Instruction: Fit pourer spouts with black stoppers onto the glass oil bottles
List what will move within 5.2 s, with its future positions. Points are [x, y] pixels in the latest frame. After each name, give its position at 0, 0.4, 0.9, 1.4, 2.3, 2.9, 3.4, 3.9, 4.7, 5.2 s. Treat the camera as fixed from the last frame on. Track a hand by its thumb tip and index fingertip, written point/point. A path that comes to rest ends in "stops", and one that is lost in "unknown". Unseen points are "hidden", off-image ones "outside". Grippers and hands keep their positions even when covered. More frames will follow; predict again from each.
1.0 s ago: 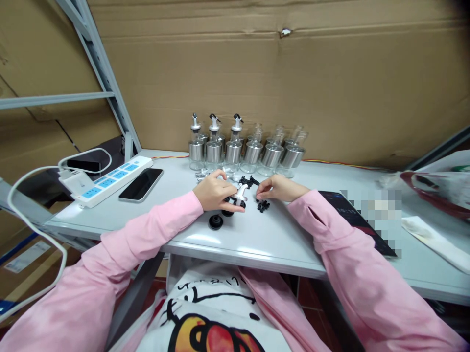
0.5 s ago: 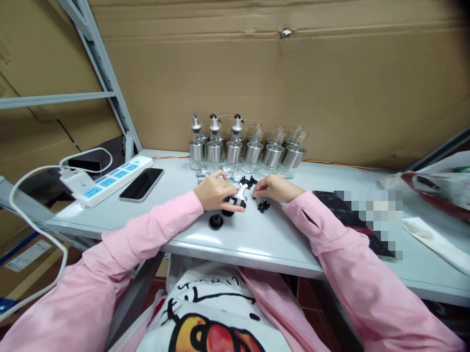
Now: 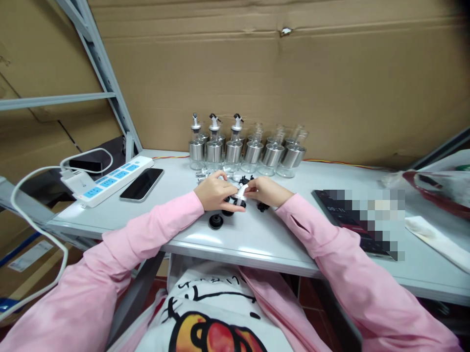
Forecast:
right hand: [246, 196]/[245, 199] [247, 194]/[247, 197] [253, 191]/[252, 195] [254, 193]/[254, 196] [260, 192]/[257, 194] [250, 193]/[240, 187] [250, 196]/[242, 189] [255, 192]/[251, 190] [261, 192]/[258, 193] [255, 189]/[254, 190]

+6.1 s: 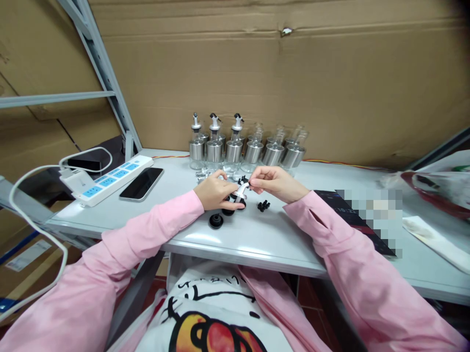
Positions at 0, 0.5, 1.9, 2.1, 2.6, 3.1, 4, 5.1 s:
silver pourer spout: [240, 193] [241, 192] [252, 178] [247, 189] [244, 193] [249, 181] [256, 175] [251, 169]
black round stopper: hidden hidden [224, 199] [224, 199] [224, 198] [228, 191] [242, 184] [244, 178]
left hand: [245, 207]/[227, 199] [244, 206]/[230, 198] [233, 183]/[231, 186] [231, 191]/[229, 193] [222, 201]/[226, 204] [234, 193]/[237, 191] [237, 186]/[236, 182] [236, 184]/[239, 179]
right hand: [250, 183]/[252, 185] [250, 185]/[248, 182] [248, 169]/[247, 179] [243, 180]/[241, 188] [239, 185]/[239, 191] [246, 173]/[240, 183] [254, 163]/[250, 174] [259, 161]/[259, 164]

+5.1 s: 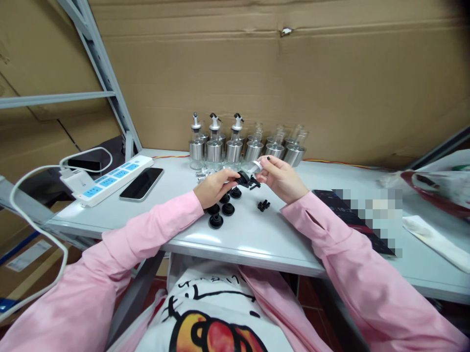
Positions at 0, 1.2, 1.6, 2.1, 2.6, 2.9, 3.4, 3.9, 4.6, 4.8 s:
silver pourer spout: [251, 169] [248, 172] [248, 171] [246, 171] [244, 176] [243, 177] [239, 176] [238, 177] [236, 181] [236, 181]
black round stopper: [244, 178] [242, 175] [242, 176] [242, 178] [240, 182] [240, 183] [237, 180] [238, 182] [236, 186] [236, 186]
left hand: [236, 183]/[239, 178] [236, 181]/[235, 176] [237, 182]/[237, 169] [239, 186]/[249, 166] [238, 189]/[246, 173] [240, 191]/[246, 175] [237, 187]/[245, 174] [241, 191]/[243, 172] [234, 193]/[227, 192] [232, 194]/[227, 193]
right hand: [259, 161]/[259, 164] [251, 170]/[260, 169] [253, 169]/[264, 169] [251, 171]/[262, 171] [248, 174]/[258, 173] [247, 175]/[256, 173] [242, 181]/[245, 177] [239, 187]/[241, 178] [240, 194]/[235, 181] [241, 194]/[237, 181]

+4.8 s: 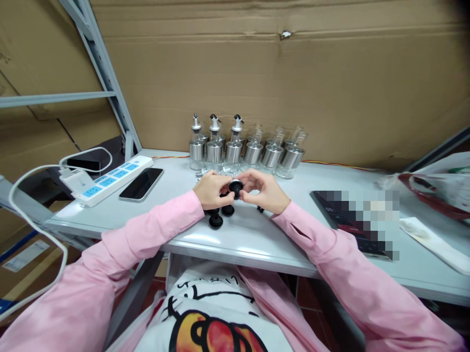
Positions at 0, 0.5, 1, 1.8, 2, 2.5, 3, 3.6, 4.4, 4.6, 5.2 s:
small black spout lever: hidden hidden hidden hidden hidden hidden [257, 183] [244, 179] stops
left hand: [232, 195]/[227, 194] [233, 197]/[226, 197] [233, 196]/[227, 199] [241, 191]/[240, 178] [240, 193]/[242, 182] [235, 189]/[242, 187] [234, 188]/[241, 178] [236, 192]/[241, 185] [236, 191]/[241, 185] [238, 191]/[242, 185] [238, 196]/[243, 188]
right hand: [241, 195]/[237, 182] [241, 197]/[241, 189] [241, 197]/[244, 191] [237, 190]/[244, 182] [238, 188]/[243, 184] [256, 189]/[251, 186] [260, 184]/[258, 186] [244, 177]/[247, 179] [244, 176]/[250, 178] stops

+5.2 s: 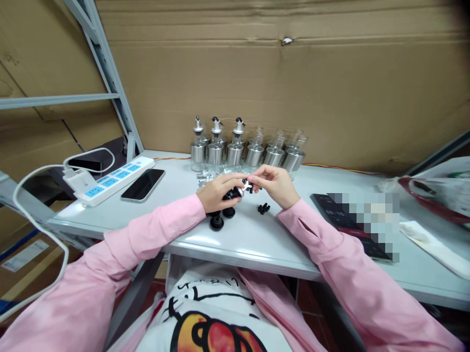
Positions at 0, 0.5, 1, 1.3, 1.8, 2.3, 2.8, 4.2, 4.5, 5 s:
left hand: [239, 197]/[244, 190] [239, 194]/[244, 189] [239, 195]/[245, 187] [239, 195]/[246, 188] [239, 196]/[245, 189] [239, 196]/[241, 188] [239, 197]/[242, 191] [239, 193]/[235, 185] [238, 195]/[232, 187] [237, 195]/[231, 189]
right hand: [247, 178]/[253, 180] [247, 177]/[249, 178] [248, 174]/[249, 175] [248, 176]/[248, 177] [246, 179]/[250, 179] [246, 181]/[247, 176] [245, 181]/[249, 181] [239, 191]/[244, 186] [235, 194]/[239, 187] [236, 193]/[242, 193]

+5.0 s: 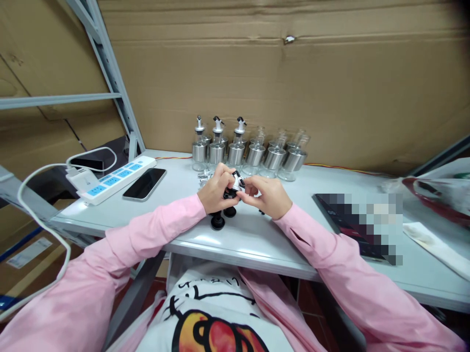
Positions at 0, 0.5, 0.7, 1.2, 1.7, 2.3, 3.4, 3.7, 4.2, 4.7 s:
silver pourer spout: [236, 183] [242, 182] [243, 181] [249, 178] [276, 157] [293, 148] [274, 145] [270, 148] [268, 153] [268, 154]
black round stopper: [231, 193] [235, 189] [236, 188] [242, 185] [270, 165] [286, 155] [271, 157] [268, 160] [265, 164] [265, 166]
small black spout lever: [239, 177] [248, 175] [248, 172] [255, 169] [283, 147] [304, 137] [276, 131] [273, 132] [271, 138] [271, 141]
glass oil bottle with steel sleeve: [255, 156] [255, 156] [255, 156] [255, 156] [254, 156] [261, 151] [254, 196] stops
left hand: [238, 195]/[232, 188] [243, 195]/[242, 181] [244, 194]/[240, 180] [240, 171]/[241, 159] [256, 144]/[264, 134] [262, 131]/[266, 126] [265, 180]/[260, 170] [267, 182]/[258, 168] [266, 183]/[256, 160] [266, 184]/[264, 152]
right hand: [236, 193]/[242, 192] [243, 181]/[237, 182] [249, 182]/[238, 177] [257, 176]/[245, 174] [291, 146]/[270, 152] [310, 140]/[290, 142] [283, 136]/[268, 139] [281, 142]/[265, 139] [279, 147]/[271, 131] [278, 150]/[268, 133]

